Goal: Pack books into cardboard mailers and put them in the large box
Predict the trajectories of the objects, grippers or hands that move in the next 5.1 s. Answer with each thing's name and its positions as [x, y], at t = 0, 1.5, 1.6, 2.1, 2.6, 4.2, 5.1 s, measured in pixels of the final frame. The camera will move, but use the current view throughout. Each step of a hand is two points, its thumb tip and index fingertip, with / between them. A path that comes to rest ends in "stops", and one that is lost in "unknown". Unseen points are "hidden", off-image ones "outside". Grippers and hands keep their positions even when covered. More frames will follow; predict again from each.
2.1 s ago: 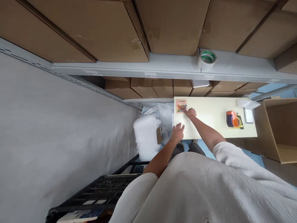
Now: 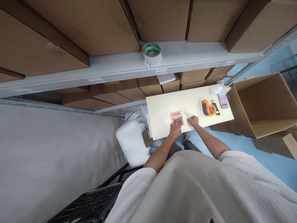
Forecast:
small pink book: [177, 118] [173, 116] [171, 116] [166, 120] [168, 120] [176, 115] [176, 115]
black and yellow utility knife: [216, 108] [216, 108] [216, 108] [216, 108] [216, 108] [214, 108] [212, 103]
thin translucent wrapping sheet: [185, 116] [174, 113] [172, 113] [168, 117] stops
left hand: [179, 130]/[182, 122] [179, 123]/[177, 120] [177, 122]/[174, 120] [163, 124]/[163, 122] [166, 126]/[165, 121] [192, 122]/[193, 119] [189, 122]/[191, 118]

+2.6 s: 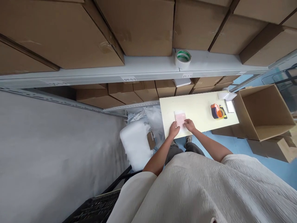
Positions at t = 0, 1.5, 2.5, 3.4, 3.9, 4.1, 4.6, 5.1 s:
small pink book: [181, 120] [188, 116] stops
black and yellow utility knife: [223, 112] [220, 112] [222, 107] [186, 119] [175, 114] [175, 114] [178, 127] [181, 130]
left hand: [178, 127]/[178, 122] [202, 124]/[203, 120] [200, 123]/[201, 120] [171, 130]/[172, 126] [168, 133]/[170, 126] stops
right hand: [185, 124]/[184, 122] [222, 117]/[221, 115] [222, 111]/[219, 107] [187, 120]/[188, 122] [176, 115]/[177, 117] [175, 115]/[176, 117] [179, 128]/[181, 129] [181, 131]/[185, 134]

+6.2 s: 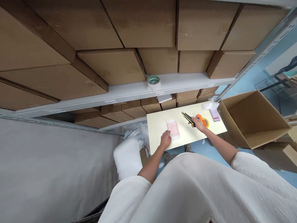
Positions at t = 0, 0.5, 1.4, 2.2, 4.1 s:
small pink book: [174, 130] [174, 130] [174, 130] [174, 129] [162, 132]
black and yellow utility knife: [188, 118] [197, 93] [190, 78] [194, 78] [194, 78]
thin translucent wrapping sheet: [163, 129] [163, 129] [163, 129] [171, 126] [163, 130]
left hand: [169, 137]/[171, 131] [175, 136]/[176, 132] [176, 136]/[176, 132] [174, 135]/[175, 131] [161, 138]/[159, 134]
right hand: [191, 117]/[189, 121] [200, 95]/[199, 92] [194, 80]/[190, 78] [182, 124]/[181, 123] unknown

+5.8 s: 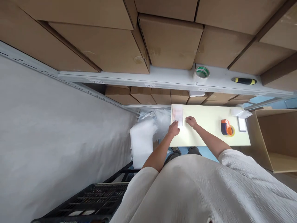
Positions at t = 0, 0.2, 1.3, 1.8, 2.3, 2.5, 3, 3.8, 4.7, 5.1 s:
small pink book: [177, 117] [177, 117] [183, 117] stops
thin translucent wrapping sheet: [178, 116] [178, 116] [184, 117] stops
left hand: [179, 128]/[179, 122] [179, 130]/[179, 123] [202, 139]/[202, 132] [196, 158]/[194, 150] outside outside outside outside outside unknown
right hand: [186, 121]/[186, 120] [189, 123]/[189, 122] [215, 135]/[214, 134] [203, 147]/[201, 146] outside outside outside outside outside outside

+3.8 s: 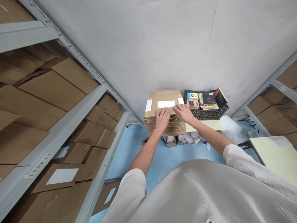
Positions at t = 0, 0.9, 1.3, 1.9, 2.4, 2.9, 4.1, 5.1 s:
flat cardboard mailer with white labels: [166, 102] [166, 104] [166, 102] [167, 98] [171, 98] [173, 101] [165, 103] [165, 103]
left hand: [167, 117]/[173, 109] [168, 120]/[170, 114] [163, 117]/[167, 109] [166, 112]/[171, 108] [169, 113]/[175, 108] [167, 116]/[172, 108] [158, 121]/[162, 112] [169, 116]/[173, 108]
right hand: [176, 114]/[172, 108] [177, 117]/[176, 112] [176, 115]/[176, 110] [176, 116]/[172, 108] [176, 114]/[173, 105] [178, 112]/[171, 107] [168, 117]/[161, 112] [184, 113]/[180, 106]

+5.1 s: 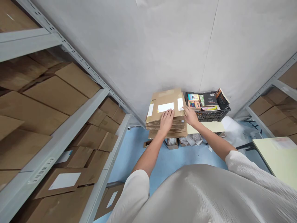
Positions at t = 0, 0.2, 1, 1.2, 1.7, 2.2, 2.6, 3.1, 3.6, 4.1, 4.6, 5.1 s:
flat cardboard mailer with white labels: [166, 105] [165, 104] [164, 104] [164, 104] [156, 101] [165, 99] [196, 97] [259, 113] outside outside [292, 151] [289, 154]
left hand: [170, 118]/[174, 110] [169, 118]/[174, 110] [166, 119]/[171, 110] [165, 119]/[171, 110] [159, 115]/[164, 106] [166, 114]/[172, 105] [195, 111]/[203, 104] [250, 126]/[260, 124] [284, 147]/[295, 153] [286, 147]/[293, 153] [274, 137]/[282, 137] [270, 138]/[273, 139]
right hand: [185, 115]/[181, 108] [185, 113]/[184, 109] [182, 105]/[182, 106] [182, 105]/[181, 107] [184, 105]/[184, 108] [188, 104]/[188, 103] [215, 102]/[213, 100] [259, 132]/[259, 122] [296, 160]/[295, 151] [283, 156]/[290, 150] [278, 146]/[280, 146] [292, 164]/[293, 165]

